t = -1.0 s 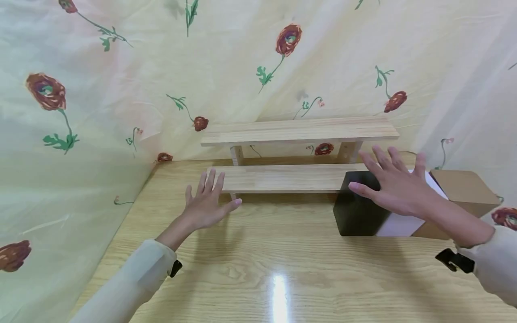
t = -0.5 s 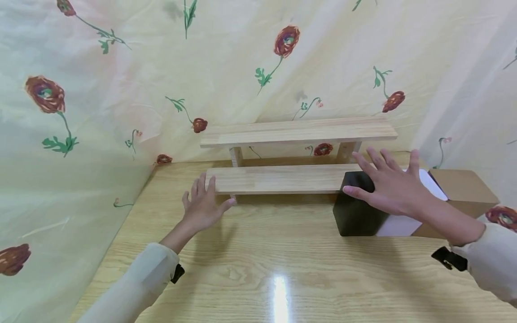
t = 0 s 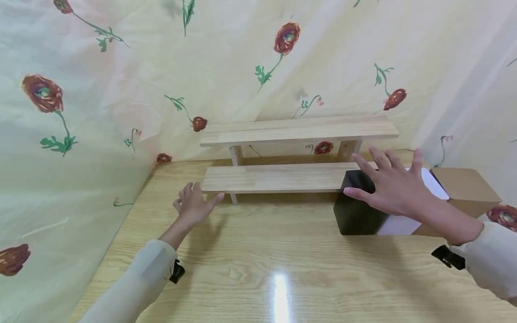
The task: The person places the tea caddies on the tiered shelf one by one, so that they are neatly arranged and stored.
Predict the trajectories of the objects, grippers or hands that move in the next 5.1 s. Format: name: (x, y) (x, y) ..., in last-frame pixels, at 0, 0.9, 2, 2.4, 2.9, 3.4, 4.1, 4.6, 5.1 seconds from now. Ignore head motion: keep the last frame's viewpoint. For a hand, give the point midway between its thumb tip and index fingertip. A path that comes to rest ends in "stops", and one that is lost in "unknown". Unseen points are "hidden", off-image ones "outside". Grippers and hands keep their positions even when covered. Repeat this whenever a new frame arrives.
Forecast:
black tea caddy: (360, 205) (360, 205) (358, 205) (353, 203) (349, 200) (343, 202) (327, 197) (317, 188) (299, 170)
right hand: (359, 173) (354, 190) (358, 194) (354, 191) (348, 188) (341, 190) (322, 185) (310, 175) (291, 154)

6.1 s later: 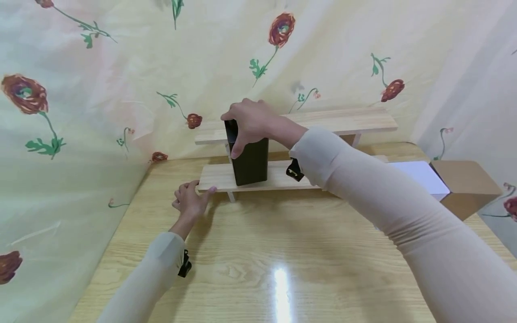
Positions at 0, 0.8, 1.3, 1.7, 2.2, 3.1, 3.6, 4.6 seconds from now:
right hand: (234, 137) (225, 137) (225, 142) (226, 141) (225, 138) (272, 136) (312, 143) (365, 165)

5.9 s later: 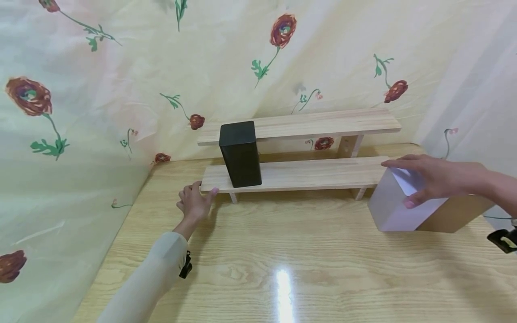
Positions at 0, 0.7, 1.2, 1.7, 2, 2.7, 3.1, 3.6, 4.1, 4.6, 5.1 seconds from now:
white tea caddy: (406, 198) (405, 199) (402, 200) (393, 201) (383, 203) (372, 198) (360, 189) (336, 173) (310, 156) (298, 153) (294, 154)
right hand: (403, 186) (402, 186) (401, 187) (389, 190) (379, 190) (368, 183) (358, 175) (331, 159) (302, 138) (286, 134) (281, 134)

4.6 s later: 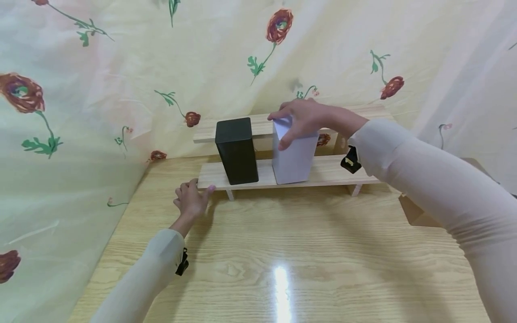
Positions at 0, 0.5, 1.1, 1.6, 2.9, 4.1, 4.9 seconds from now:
gold tea caddy: (418, 212) (418, 212) (418, 212) (418, 212) (418, 212) (436, 193) (439, 196)
right hand: (282, 131) (277, 131) (277, 130) (300, 125) (404, 158) (435, 176) (434, 177)

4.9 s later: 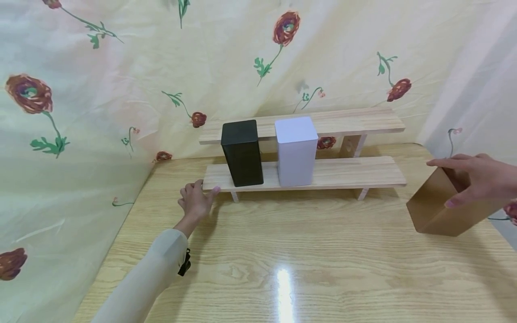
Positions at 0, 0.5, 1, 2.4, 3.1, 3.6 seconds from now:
gold tea caddy: (450, 200) (449, 193) (441, 185) (368, 153) (348, 153) (344, 153)
right hand: (441, 179) (447, 179) (443, 169) (364, 128) (344, 131) (342, 132)

